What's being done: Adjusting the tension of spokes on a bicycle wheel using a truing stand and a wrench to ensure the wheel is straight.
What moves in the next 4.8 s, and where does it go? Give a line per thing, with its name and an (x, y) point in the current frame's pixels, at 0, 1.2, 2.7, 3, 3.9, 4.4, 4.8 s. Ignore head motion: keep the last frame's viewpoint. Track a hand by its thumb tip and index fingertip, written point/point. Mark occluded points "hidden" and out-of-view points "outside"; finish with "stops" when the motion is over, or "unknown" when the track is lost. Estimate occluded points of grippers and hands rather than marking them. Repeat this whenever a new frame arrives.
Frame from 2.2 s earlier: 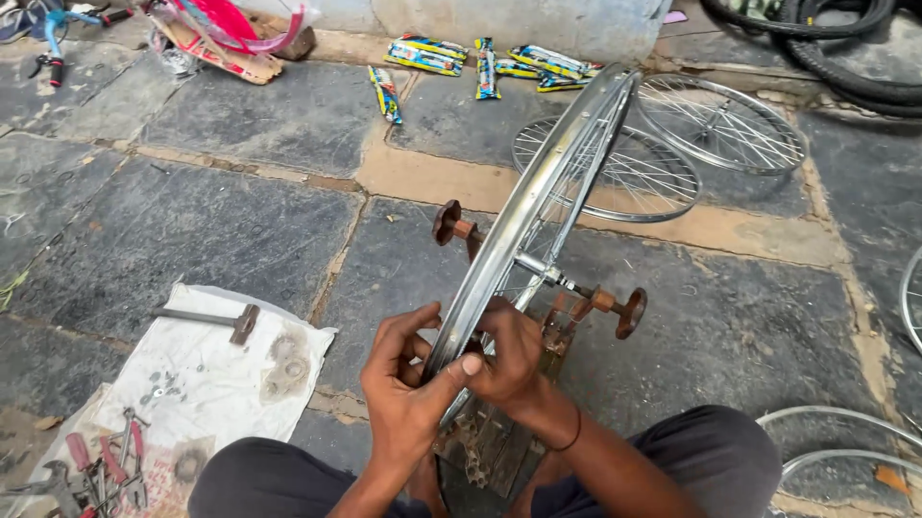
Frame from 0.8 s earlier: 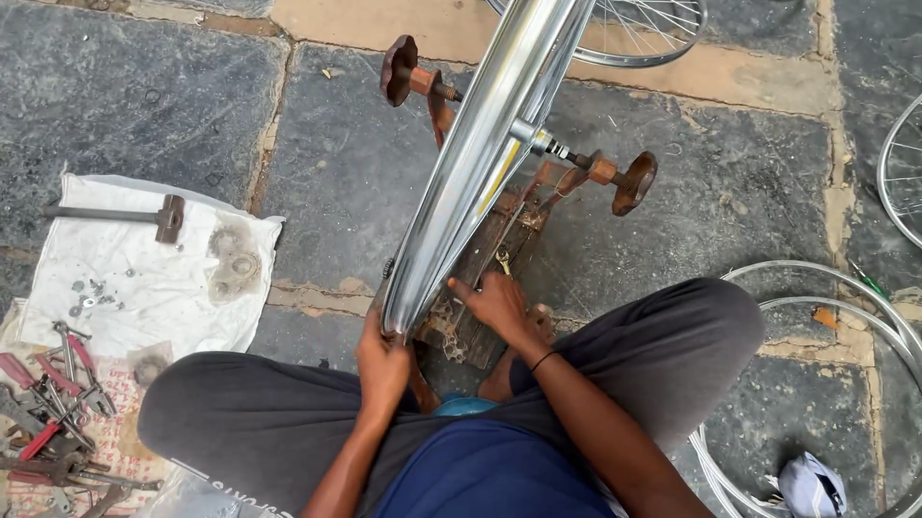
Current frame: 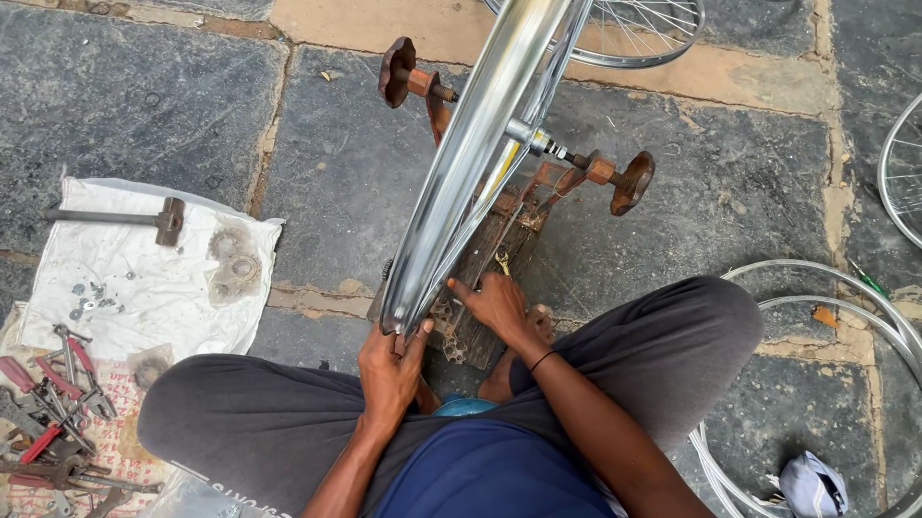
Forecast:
chrome spoked bicycle wheel: (494, 127) (486, 117) (508, 142) (481, 115) (500, 122) (503, 111) (511, 116)
small round spoke wrench: hidden hidden hidden (482, 287) (464, 296) (450, 303) (460, 250)
left hand: (426, 326)/(417, 323) (425, 326)/(411, 324) (358, 304)/(383, 285) (309, 286)/(350, 277) (430, 320)/(418, 311) (415, 346)/(364, 300) (440, 295)/(405, 252)
right hand: (449, 284)/(487, 302) (456, 286)/(489, 296) (508, 264)/(518, 259) (458, 294)/(496, 305) (452, 280)/(492, 299) (452, 322)/(454, 292) (442, 281)/(409, 230)

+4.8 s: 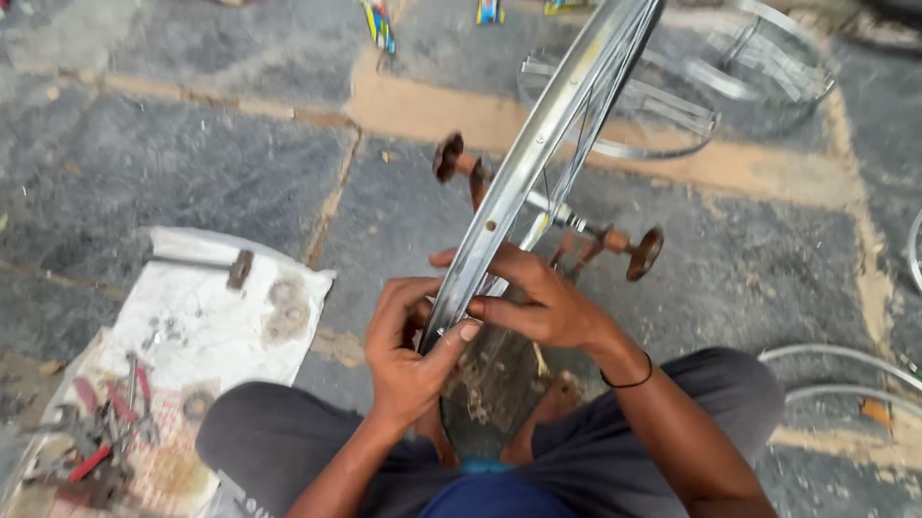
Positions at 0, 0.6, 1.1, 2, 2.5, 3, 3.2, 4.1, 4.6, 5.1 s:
chrome spoked bicycle wheel: (536, 180) (542, 187) (535, 210) (537, 202) (534, 202) (526, 202) (522, 205) (528, 189) (529, 192) (554, 181)
small round spoke wrench: (490, 286) (507, 274) hidden hidden hidden hidden hidden (505, 333) (475, 320) (492, 293)
left hand: (471, 326)/(443, 287) (496, 291)/(461, 215) (362, 336)/(386, 333) (444, 382)/(427, 346) (452, 379)/(440, 366) (444, 366)/(410, 334) (497, 302)/(441, 239) (446, 377)/(424, 361) (461, 354)/(418, 294) (491, 302)/(468, 241)
right hand: (473, 313)/(448, 268) (495, 277)/(509, 244) (483, 352)/(514, 360) (486, 344)/(508, 362) (482, 343)/(508, 364) (479, 341)/(512, 363) (480, 338)/(509, 362) (490, 344)/(505, 336) (463, 339)/(452, 297) (469, 292)/(494, 259)

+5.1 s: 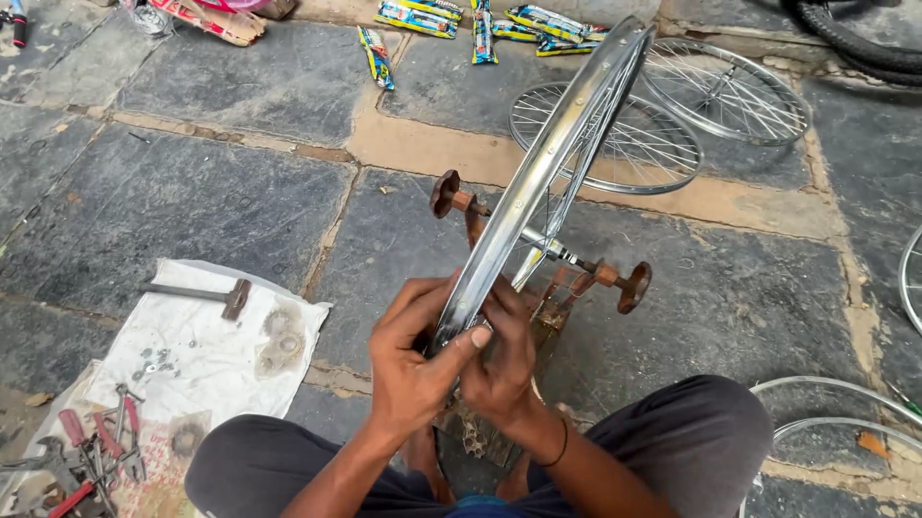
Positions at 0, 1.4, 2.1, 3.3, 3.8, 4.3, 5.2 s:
chrome spoked bicycle wheel: (536, 223) (531, 278) (546, 248) (546, 248) (546, 248) (546, 248) (525, 234)
small round spoke wrench: (483, 324) (520, 406) stops
rusty truing stand knob: (634, 286) (641, 329) (646, 312) (643, 319) (637, 320) (660, 308) (631, 298)
rusty truing stand knob: (445, 193) (445, 193) (459, 214) (458, 221) (458, 224) (490, 202) (481, 205)
left hand: (482, 332)/(460, 277) (430, 371)/(431, 369) (465, 213)/(448, 235) (471, 203)/(459, 223) (474, 211)/(453, 232) (499, 151)/(500, 167) (496, 315)/(508, 238)
right hand: (462, 324)/(484, 293) (637, 290)/(629, 308) (628, 303)/(630, 297) (626, 300)/(620, 300) (612, 351)/(620, 327) (663, 322)/(725, 303) (561, 352)/(583, 357)

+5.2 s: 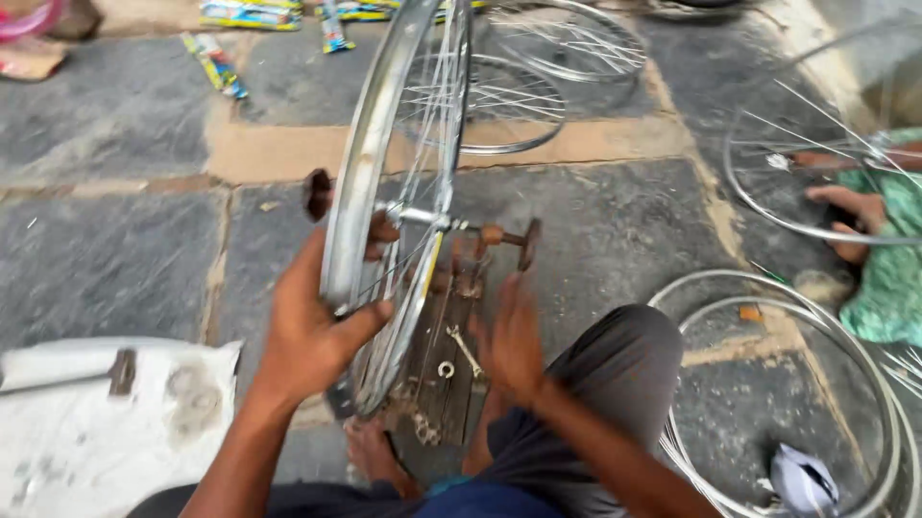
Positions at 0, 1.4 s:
left hand: (385, 305)/(376, 222) (383, 301)/(393, 232)
right hand: (480, 311)/(503, 309) (440, 397)/(452, 358)

